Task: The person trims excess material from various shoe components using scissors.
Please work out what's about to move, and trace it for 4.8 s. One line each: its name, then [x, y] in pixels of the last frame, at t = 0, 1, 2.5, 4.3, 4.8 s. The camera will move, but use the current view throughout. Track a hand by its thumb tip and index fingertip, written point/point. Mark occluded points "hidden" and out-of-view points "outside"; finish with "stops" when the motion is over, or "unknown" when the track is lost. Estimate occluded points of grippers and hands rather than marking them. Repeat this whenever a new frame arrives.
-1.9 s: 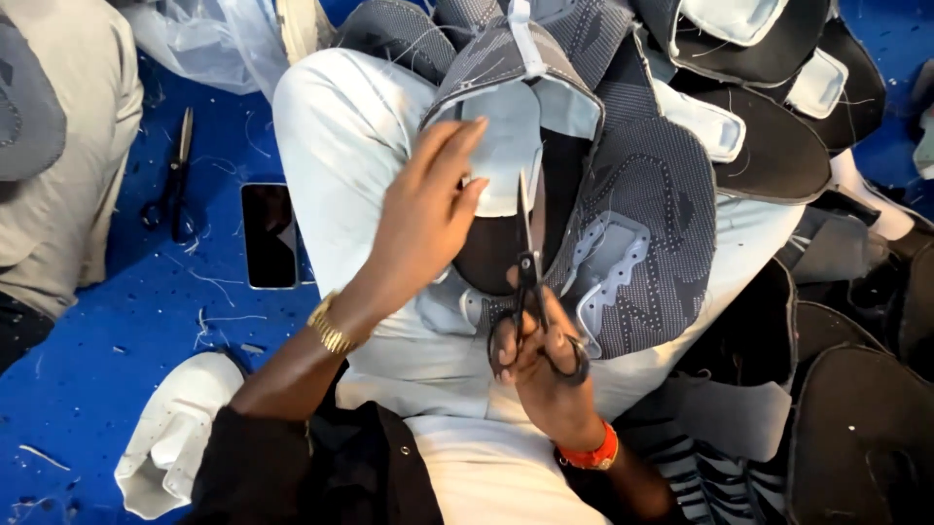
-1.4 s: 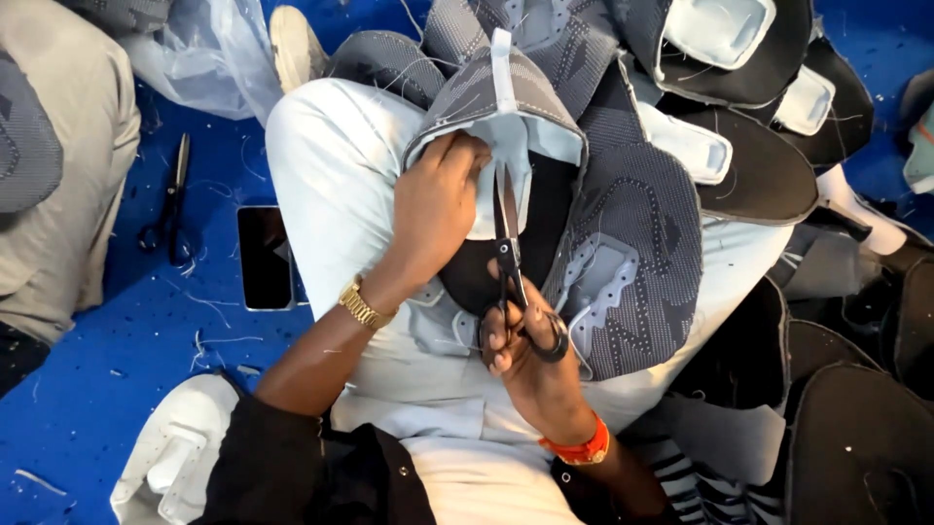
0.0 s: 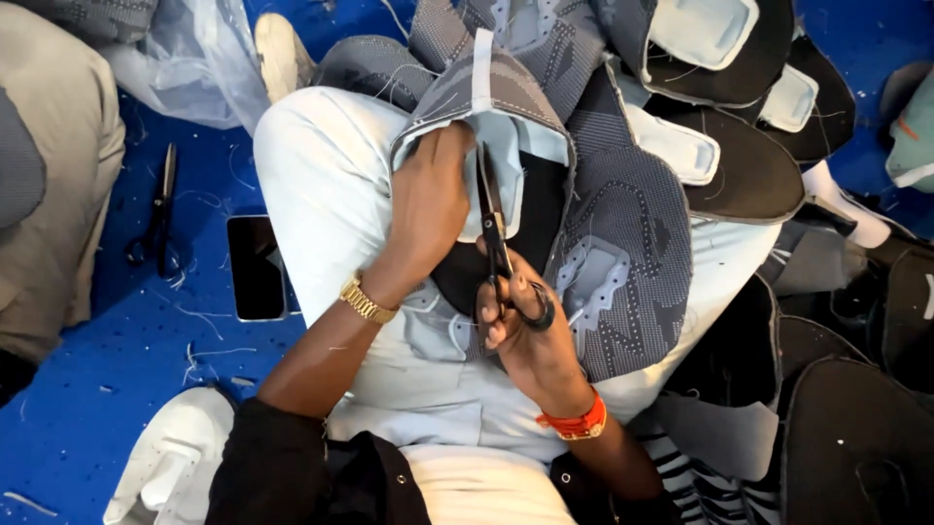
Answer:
black-handled scissors: [493, 236] [519, 256] [545, 258] hidden [539, 292]
grey knit shoe upper with pale blue tongue: [489, 182] [488, 187] [490, 229] hidden [492, 244]
left hand: [452, 161]/[465, 137] [477, 194]/[480, 152] [477, 207]/[487, 135] unknown
right hand: [521, 276]/[481, 248] [515, 306]/[510, 260] [556, 333]/[551, 266] unknown

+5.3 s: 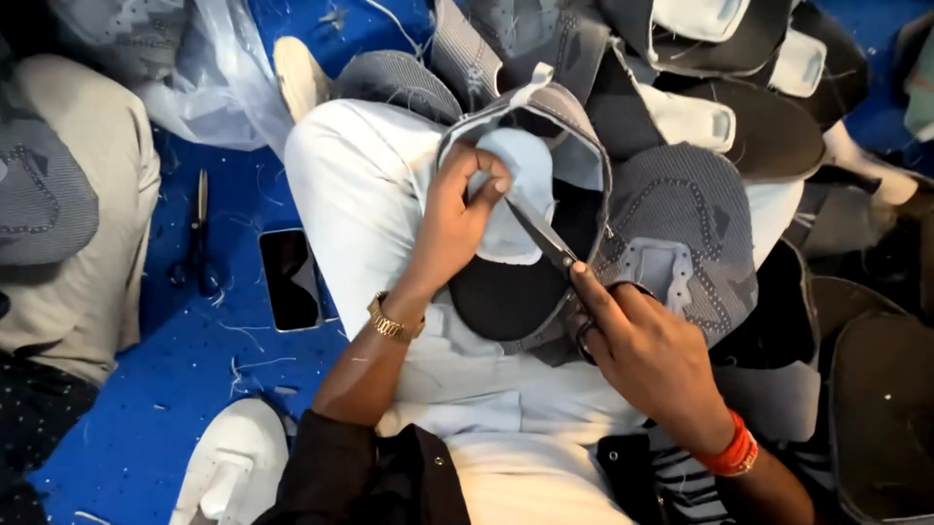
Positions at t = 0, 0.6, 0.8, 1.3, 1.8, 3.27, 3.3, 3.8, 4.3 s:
black-handled scissors: [565, 260] [552, 253] [569, 250] [601, 263] [538, 271] [503, 324] [504, 324] [516, 319] [522, 325]
grey knit shoe upper with pale blue tongue: [522, 211] [519, 212] [527, 210] [518, 241] [503, 245] [468, 177] [469, 178] [474, 175] [468, 169]
left hand: [505, 183]/[498, 178] [510, 185]/[500, 182] [481, 169]/[477, 169] [454, 263]/[492, 265] [436, 294]/[435, 257] [454, 261]/[445, 255] [455, 262]/[446, 255] [452, 264]/[429, 224] [427, 270]/[405, 206]
right hand: [583, 326]/[579, 263] [586, 312]/[565, 252] [594, 315]/[580, 252] [608, 325]/[613, 262] [546, 336]/[554, 281] [524, 380]/[520, 327] [522, 378]/[518, 326] [533, 380]/[529, 324] [516, 390]/[542, 317]

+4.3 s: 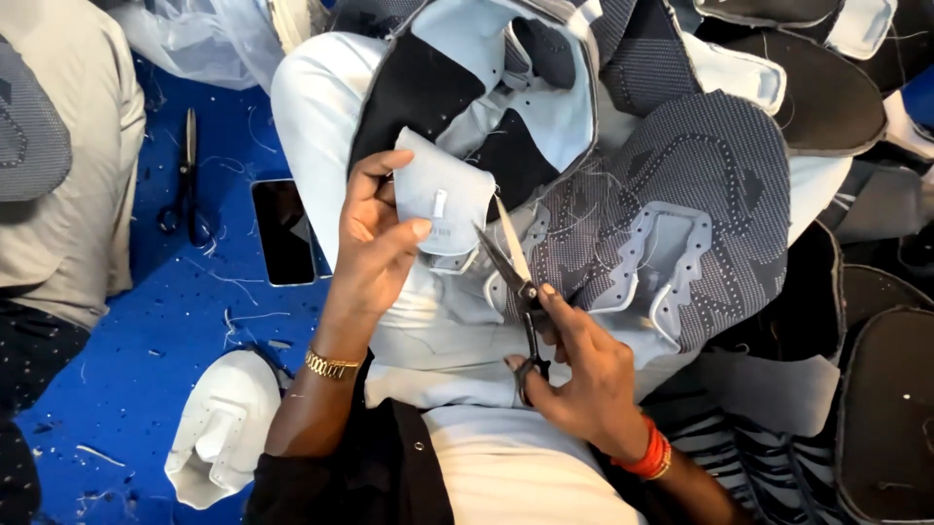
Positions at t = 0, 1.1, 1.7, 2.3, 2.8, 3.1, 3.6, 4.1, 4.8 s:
black-handled scissors: [527, 292] [543, 278] [534, 289] [544, 261] [493, 264] [514, 261] [493, 274] [510, 278] [514, 270]
grey knit shoe upper with pale blue tongue: [474, 114] [480, 112] [479, 96] [477, 113] [452, 125] [472, 113] [460, 122] stops
left hand: [425, 228]/[402, 155] [434, 238]/[407, 170] [424, 238]/[401, 161] [437, 256]/[406, 173] [432, 217]/[418, 181] [454, 219]/[445, 175] [450, 233]/[441, 190] [455, 231]/[441, 190] [457, 228]/[443, 184]
right hand: [517, 359]/[548, 284] [545, 351]/[561, 284] [511, 357]/[555, 288] [522, 329]/[559, 270] [516, 343]/[512, 275] [525, 336]/[531, 271] [503, 336]/[512, 273] [518, 339]/[531, 274] [538, 325]/[530, 271]

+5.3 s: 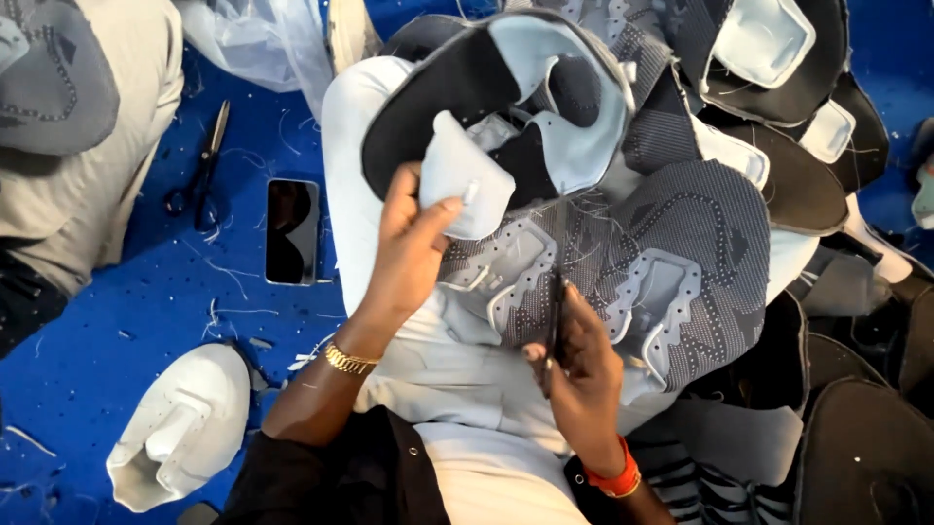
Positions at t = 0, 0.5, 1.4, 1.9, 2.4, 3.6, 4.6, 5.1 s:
black-handled scissors: [556, 299] [529, 272] [627, 288] [620, 291] [559, 304] [604, 295] [718, 293] [739, 290]
grey knit shoe upper with pale blue tongue: [499, 124] [499, 115] [492, 140] [486, 141] [486, 102] [502, 72] [574, 202] [585, 226]
left hand: [454, 204]/[446, 180] [458, 222]/[451, 178] [555, 222]/[559, 167] [617, 197]/[605, 142] [532, 79]/[528, 68] [422, 90]/[395, 13] [619, 303]/[591, 173] [488, 233]/[541, 232]
right hand: [530, 349]/[568, 289] [530, 341]/[544, 280] [611, 354]/[626, 295] [604, 353]/[623, 298] [535, 351]/[586, 302] [574, 354]/[617, 318] [616, 300]/[660, 265] [639, 284]/[668, 275]

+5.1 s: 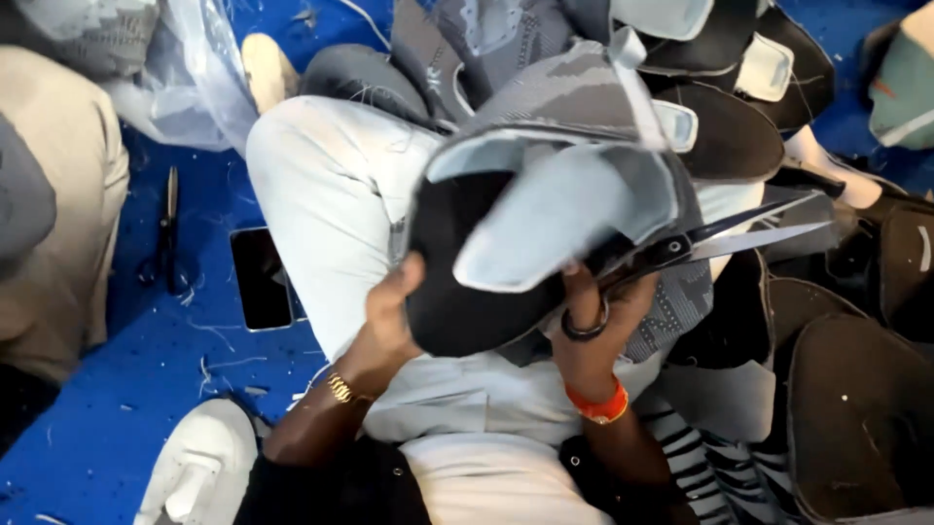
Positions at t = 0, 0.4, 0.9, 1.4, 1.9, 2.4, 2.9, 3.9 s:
black-handled scissors: [671, 249] [637, 256] [548, 353] [632, 319] [601, 297] [593, 314] [591, 310] [563, 295]
grey knit shoe upper with pale blue tongue: [540, 211] [522, 195] [419, 137] [508, 203] [498, 58] stops
grey knit shoe upper with pale blue tongue: [664, 22] [664, 22] [664, 22] [664, 22] [664, 22] [664, 22] [782, 24] [481, 183]
left hand: [408, 248]/[470, 234] [391, 228]/[464, 259] [341, 239]/[361, 175] [390, 209]/[405, 160] [344, 39]/outside [685, 99]/[733, 9] [679, 99]/[735, 45] [420, 283]/[452, 300]
right hand: [575, 264]/[604, 249] [545, 275]/[585, 263] [503, 362]/[562, 325] [563, 326]/[625, 308] [552, 322]/[611, 296] [558, 332]/[608, 311] [562, 331]/[622, 308] [552, 375]/[569, 293]

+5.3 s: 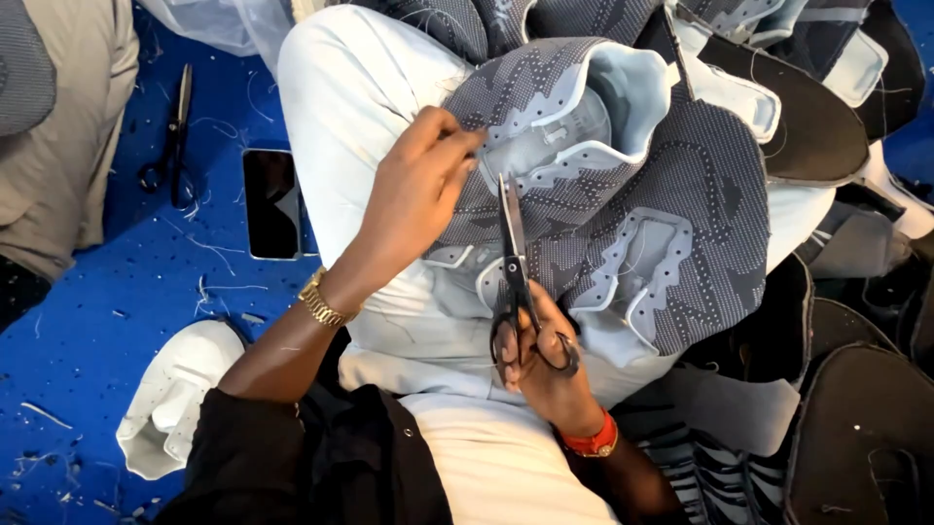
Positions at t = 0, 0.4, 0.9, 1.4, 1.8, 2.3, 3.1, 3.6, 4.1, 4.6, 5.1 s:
black-handled scissors: [515, 270] [501, 256] [567, 296] [602, 336] [588, 325] [562, 287] [531, 283] [516, 268] [517, 267] [568, 260] [547, 233]
grey knit shoe upper with pale blue tongue: [547, 143] [551, 143] [553, 141] [578, 151] [566, 169] [541, 138] [541, 137] [543, 140] [543, 138] [530, 138] [534, 142]
left hand: [468, 168]/[478, 143] [461, 164]/[466, 158] [485, 147]/[478, 143] [559, 168]/[543, 107] [472, 132]/[479, 63] [494, 187]/[544, 163] [483, 161]/[505, 142] [470, 167]/[491, 159] [424, 118]/[435, 105] [529, 167]/[528, 118] [519, 144]/[518, 129]
right hand: [557, 330]/[514, 281] [539, 315]/[498, 260] [579, 381]/[574, 291] [562, 406]/[613, 327] [556, 397]/[607, 319] [590, 361]/[566, 295] [564, 351]/[530, 295] [561, 322]/[512, 279] [548, 333]/[517, 278] [597, 335]/[567, 272] [581, 292]/[544, 242]

